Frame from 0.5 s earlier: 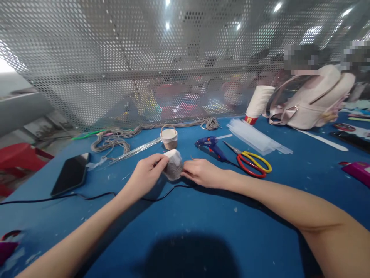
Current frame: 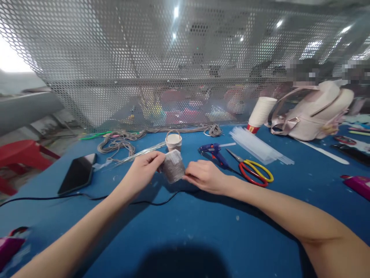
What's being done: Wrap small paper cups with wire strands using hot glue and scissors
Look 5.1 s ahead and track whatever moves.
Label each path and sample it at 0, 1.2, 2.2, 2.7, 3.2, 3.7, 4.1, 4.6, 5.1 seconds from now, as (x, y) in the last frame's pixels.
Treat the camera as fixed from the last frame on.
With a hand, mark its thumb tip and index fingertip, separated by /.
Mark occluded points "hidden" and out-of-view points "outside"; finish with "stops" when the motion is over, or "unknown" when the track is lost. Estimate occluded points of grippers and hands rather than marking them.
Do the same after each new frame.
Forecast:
gray twine-wrapped paper cup: (173, 166) (175, 175) (171, 182) (175, 182) stops
blue hot glue gun: (212, 150) (218, 142) (208, 200) (205, 208) (204, 212) (203, 212) (198, 210) (199, 204) (200, 200)
left hand: (166, 155)/(166, 166) (166, 172)/(168, 174) (167, 178)/(167, 175) (170, 181)/(170, 181) (168, 183)/(169, 179) (167, 184)/(170, 183) (170, 183)/(172, 183) stops
right hand: (183, 178)/(187, 178) (214, 149)/(212, 144) (211, 209)/(205, 200) (209, 212)/(202, 208) (207, 212)/(201, 210) (208, 212)/(201, 210) (204, 213)/(199, 210) (203, 209)/(199, 207) (208, 210)/(207, 209)

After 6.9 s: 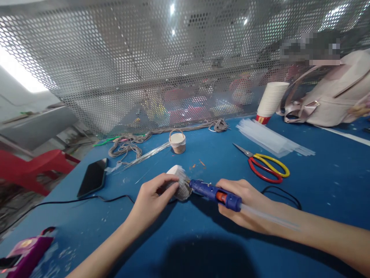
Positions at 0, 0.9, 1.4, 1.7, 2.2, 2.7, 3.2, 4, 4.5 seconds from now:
blue hot glue gun: (215, 195) (215, 193) (217, 191) (217, 192) (217, 192) (215, 199) (210, 201) (209, 202) (212, 202)
left hand: (177, 184)/(180, 185) (181, 182)/(176, 187) (177, 185)/(176, 175) (180, 180)/(175, 186) (178, 177)/(178, 177) (169, 180)/(180, 173) (179, 190)/(179, 172) (178, 189)/(173, 181) (181, 188)/(173, 183)
right hand: (221, 204)/(222, 204) (221, 201)/(223, 201) (222, 198)/(221, 197) (220, 200)/(220, 198) (222, 200)/(221, 200) (218, 206)/(216, 205) (214, 208)/(211, 205) stops

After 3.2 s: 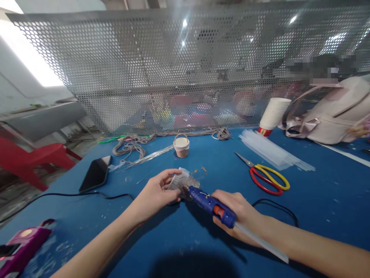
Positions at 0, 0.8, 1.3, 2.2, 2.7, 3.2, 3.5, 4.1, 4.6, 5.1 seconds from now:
left hand: (182, 192)/(183, 175) (180, 191)/(176, 183) (184, 191)/(176, 185) (176, 189)/(171, 192) (180, 190)/(174, 192) (182, 192)/(173, 190) (183, 194)/(175, 191) stops

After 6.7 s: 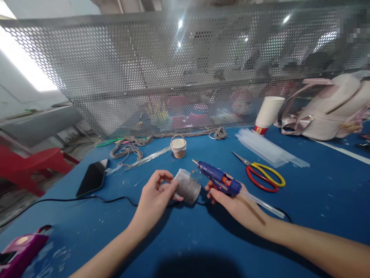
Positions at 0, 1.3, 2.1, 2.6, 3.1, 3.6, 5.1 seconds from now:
gray twine-wrapped paper cup: (187, 187) (198, 194) (194, 190) (192, 187) (190, 185) stops
blue hot glue gun: (219, 178) (214, 171) (209, 193) (226, 178) (231, 187) (224, 196) (221, 204)
left hand: (179, 180)/(171, 180) (185, 192)/(184, 185) (190, 188)/(180, 182) (184, 182)/(179, 182) (183, 187)/(183, 179) (186, 186)/(186, 179) (185, 190)/(190, 186)
right hand: (210, 189)/(209, 188) (209, 186)/(205, 176) (204, 205)/(204, 191) (216, 190)/(213, 184) (228, 204)/(222, 199) (224, 212)/(220, 210) (221, 214)/(224, 216)

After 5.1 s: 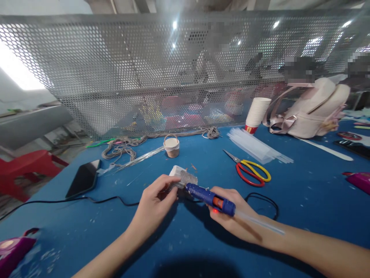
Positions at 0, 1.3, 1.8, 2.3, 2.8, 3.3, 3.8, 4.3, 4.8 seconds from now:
gray twine-wrapped paper cup: (183, 181) (184, 184) (183, 187) (183, 188) (190, 189) (190, 192) (188, 190) (186, 196) (186, 183)
blue hot glue gun: (210, 199) (220, 193) (218, 192) (222, 191) (211, 195) (211, 197) (236, 167) (231, 170) (228, 171)
left hand: (176, 187)/(182, 183) (179, 185)/(180, 187) (179, 188)/(179, 188) (184, 193)/(176, 182) (186, 197)/(182, 181) (183, 197)/(176, 179) (178, 182)/(174, 179) (186, 191)/(178, 193) (191, 194)/(182, 181)
right hand: (210, 209)/(213, 210) (216, 203)/(216, 203) (215, 203)/(216, 203) (217, 202)/(217, 202) (206, 210)/(204, 197) (207, 212)/(207, 201) (222, 179)/(215, 171) (219, 184)/(210, 174) (216, 183)/(210, 178)

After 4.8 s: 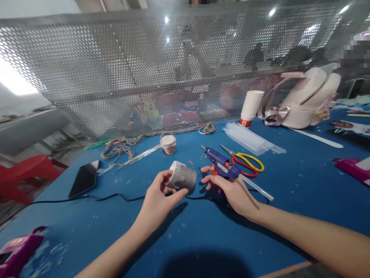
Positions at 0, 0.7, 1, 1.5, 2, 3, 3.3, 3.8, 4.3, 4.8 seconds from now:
blue hot glue gun: (221, 164) (212, 183) (208, 195) (215, 186) (214, 187) (210, 192) (209, 192) (209, 194) (211, 191) (216, 191)
left hand: (186, 187)/(178, 176) (171, 180)/(169, 171) (173, 183)/(171, 172) (170, 183)/(170, 174) (167, 179)/(172, 179) (174, 187)/(178, 188) (174, 187)/(178, 186) (175, 187)/(179, 187) (172, 186)/(178, 185) (174, 181)/(174, 186)
right hand: (210, 175)/(204, 172) (208, 198)/(205, 191) (210, 206)/(206, 200) (214, 197)/(209, 193) (213, 207)/(206, 203) (215, 212)/(210, 214) (215, 212)/(211, 216) (214, 212)/(210, 213) (216, 210)/(211, 212) (219, 211)/(211, 210)

